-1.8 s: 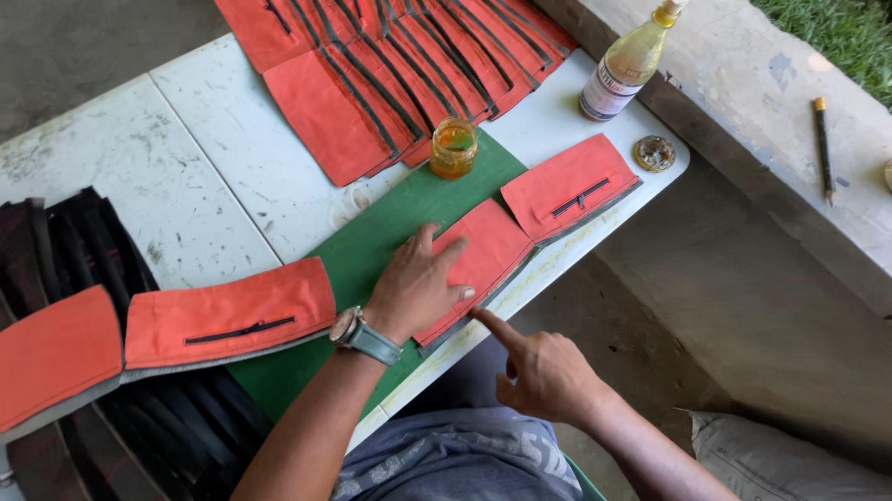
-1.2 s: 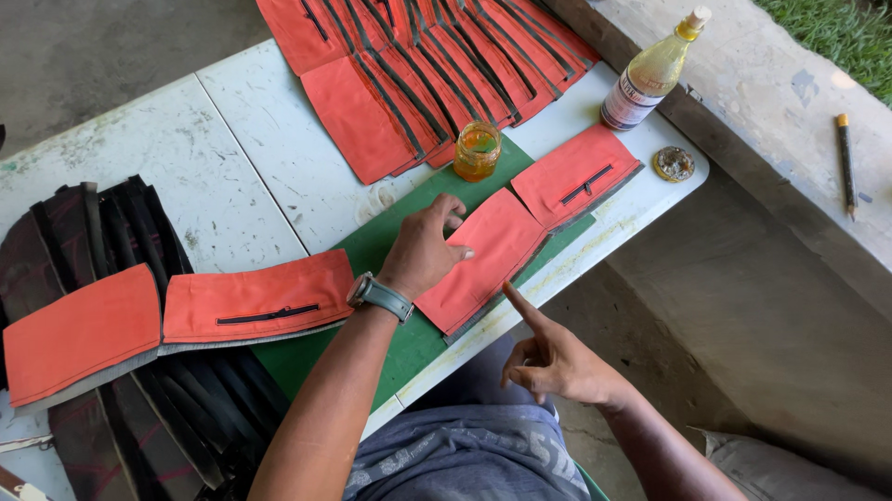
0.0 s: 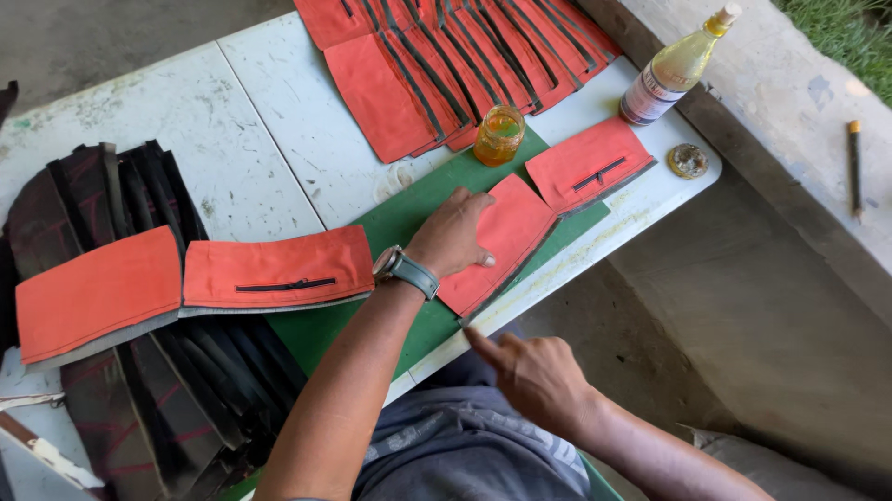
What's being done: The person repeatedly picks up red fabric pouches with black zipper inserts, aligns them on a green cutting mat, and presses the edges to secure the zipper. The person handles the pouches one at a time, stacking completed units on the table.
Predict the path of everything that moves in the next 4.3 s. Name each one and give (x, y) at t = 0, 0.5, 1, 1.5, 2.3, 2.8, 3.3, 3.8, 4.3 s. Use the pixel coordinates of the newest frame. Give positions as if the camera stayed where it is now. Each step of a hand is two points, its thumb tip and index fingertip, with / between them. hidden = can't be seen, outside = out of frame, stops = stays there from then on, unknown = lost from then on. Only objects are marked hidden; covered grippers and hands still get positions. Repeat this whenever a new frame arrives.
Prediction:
red fabric pouch with black zipper: (541, 192) (458, 250) (457, 256) (465, 258) (467, 257) (461, 251) stops
left hand: (488, 265)/(488, 201) (406, 321)/(404, 267) (403, 327)/(403, 269) (411, 333)/(410, 274) (413, 330)/(413, 268) (411, 327)/(406, 271) stops
right hand: (508, 371)/(471, 327) (532, 167)/(500, 132) (568, 178)/(530, 149) (598, 274)/(594, 202) (559, 322)/(538, 237) (536, 319)/(501, 260) (570, 281)/(548, 228) (601, 242)/(597, 185) (534, 319)/(508, 245)

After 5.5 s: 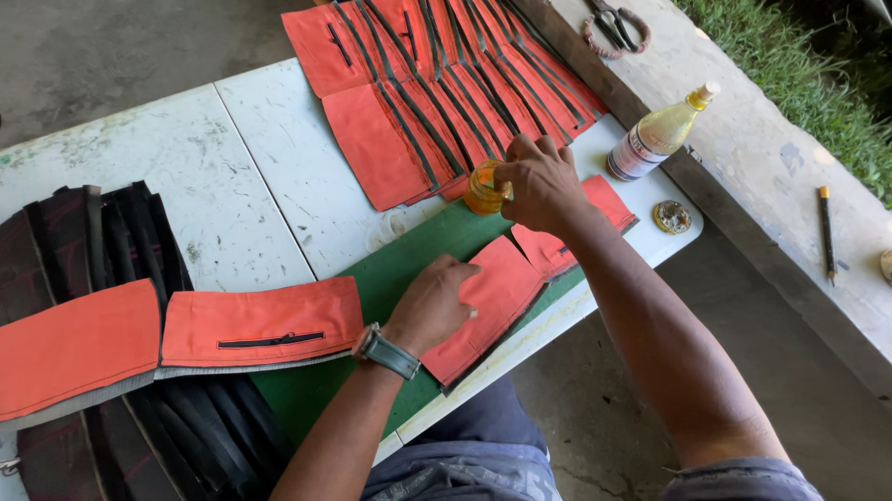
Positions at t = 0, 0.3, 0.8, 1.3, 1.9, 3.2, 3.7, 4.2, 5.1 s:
left hand: (473, 313)/(476, 265) (475, 311)/(477, 264) (474, 312)/(477, 264) (475, 312)/(479, 264) (475, 308)/(479, 261) (472, 307)/(476, 260) (472, 308)/(477, 262) (478, 308)/(483, 260) (481, 194)/(474, 132)
right hand: (513, 212)/(502, 192) (498, 209)/(498, 185) (501, 200)/(498, 181) (554, 362)/(548, 273) (531, 387)/(527, 295) (498, 423)/(465, 365) (530, 392)/(498, 327) (574, 331)/(545, 279) (656, 322)/(712, 272)

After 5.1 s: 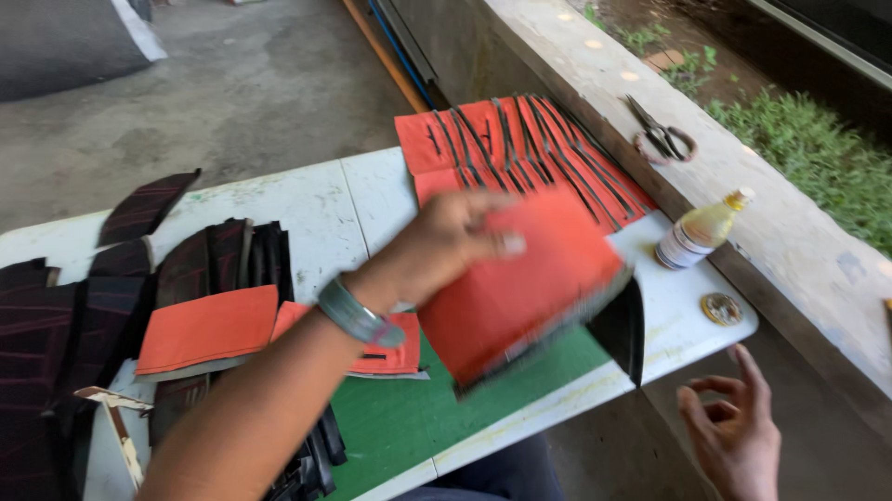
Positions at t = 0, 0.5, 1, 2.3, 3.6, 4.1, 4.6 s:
red fabric pouch with black zipper: (537, 285) (365, 77) (422, 174) (413, 175) stops
red fabric pouch with black zipper: (276, 328) (276, 328) (276, 328) (466, 347) (505, 351) stops
left hand: (514, 248)/(515, 207) (341, 41)/(328, 20) (415, 196)/(404, 189) (479, 376)/(481, 300) (528, 395)/(548, 362) (604, 370)/(617, 330) (595, 371)/(610, 347)
right hand: (687, 396)/(744, 353) (690, 403)/(744, 373) (687, 407)/(731, 382) (591, 353)/(633, 298) (659, 350)/(665, 274) (660, 386)/(665, 329) (654, 388)/(649, 329)

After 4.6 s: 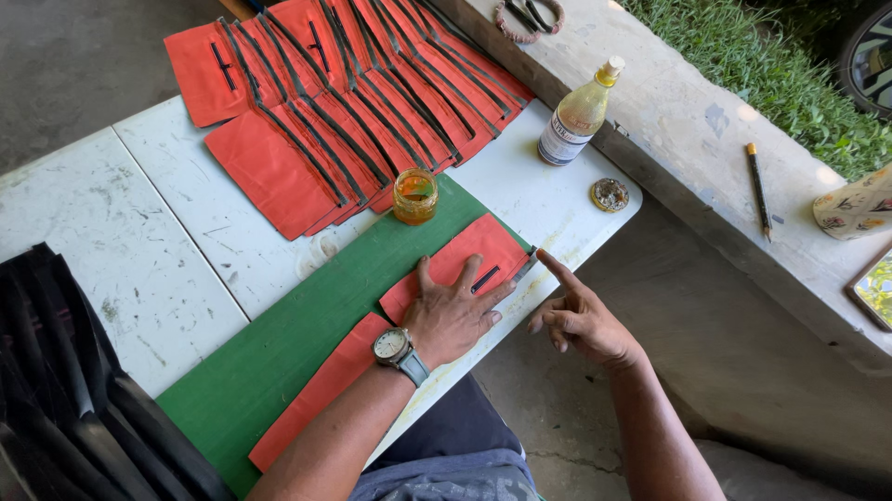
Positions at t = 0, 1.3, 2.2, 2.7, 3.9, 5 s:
red fabric pouch with black zipper: (393, 328) (404, 318) (397, 324) (413, 321) (457, 268) (460, 267)
left hand: (493, 315)/(505, 283) (448, 308)/(443, 275) (440, 311)/(427, 271) (393, 411)/(398, 383) (440, 345)/(443, 317) (402, 349)/(406, 316)
right hand: (552, 320)/(539, 253) (473, 388)/(482, 289) (465, 360)/(439, 319) (426, 242)/(406, 200) (508, 400)/(471, 331) (415, 495)/(387, 398)

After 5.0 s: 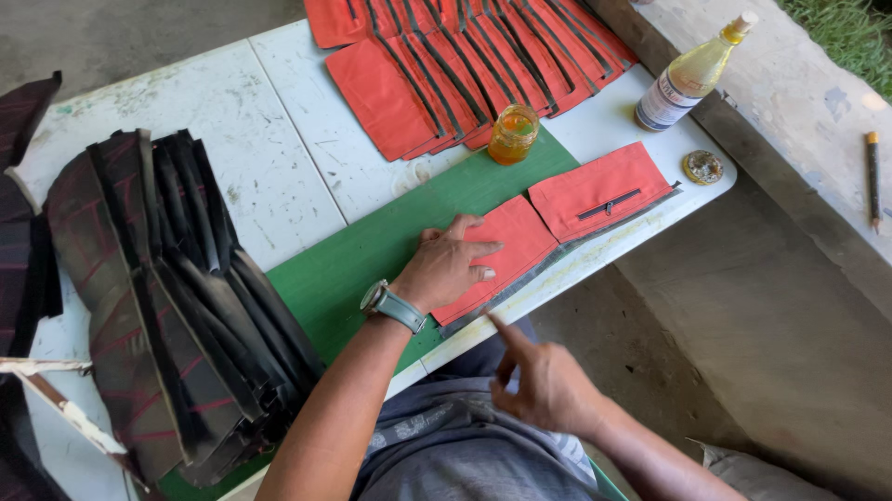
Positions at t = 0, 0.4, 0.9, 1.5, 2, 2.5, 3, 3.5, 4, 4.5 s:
red fabric pouch with black zipper: (544, 218) (540, 217) (543, 214) (501, 237) (499, 240) (489, 244) (490, 247) (491, 243) (488, 243) (494, 235)
left hand: (490, 276)/(496, 248) (492, 277)/(498, 247) (492, 273)/(466, 222) (449, 284)/(437, 245) (449, 286)/(439, 241) (437, 294)/(425, 248) (439, 295)/(427, 249) (437, 295)/(428, 247) (434, 293)/(425, 247) (445, 286)/(433, 243)
right hand: (495, 394)/(480, 309) (493, 373)/(468, 321) (570, 309)/(548, 256) (548, 172)/(531, 125) (565, 176)/(542, 144) (628, 263)/(621, 193) (614, 274)/(599, 210) (602, 300)/(573, 231) (600, 274)/(590, 214) (552, 165)/(543, 125)

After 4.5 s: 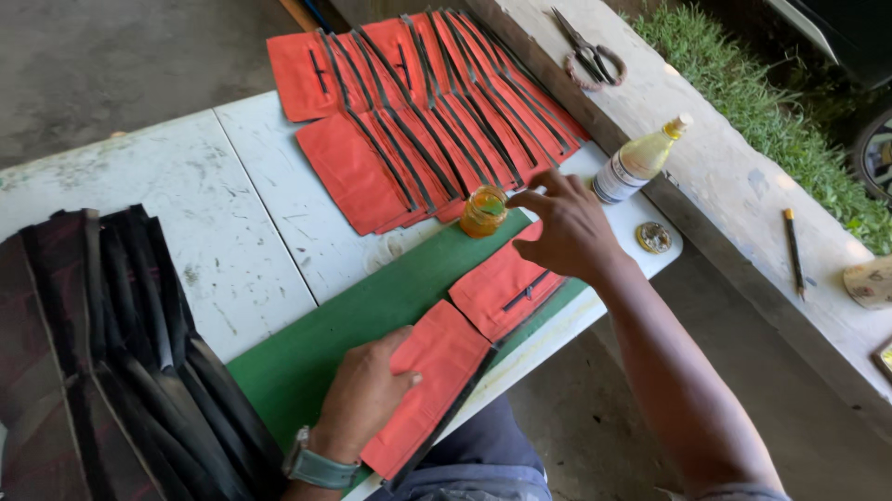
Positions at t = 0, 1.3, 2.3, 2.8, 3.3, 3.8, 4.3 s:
red fabric pouch with black zipper: (470, 319) (475, 317) (475, 316) (494, 299) (509, 288) stops
left hand: (419, 377)/(406, 328) (422, 373)/(410, 324) (425, 371)/(413, 323) (446, 348)/(435, 303) (457, 336)/(449, 291) stops
right hand: (524, 246)/(514, 207) (549, 397)/(530, 311) (533, 390)/(505, 342) (506, 226)/(496, 208) (557, 379)/(554, 296) (548, 377)/(533, 325) (527, 409)/(516, 319)

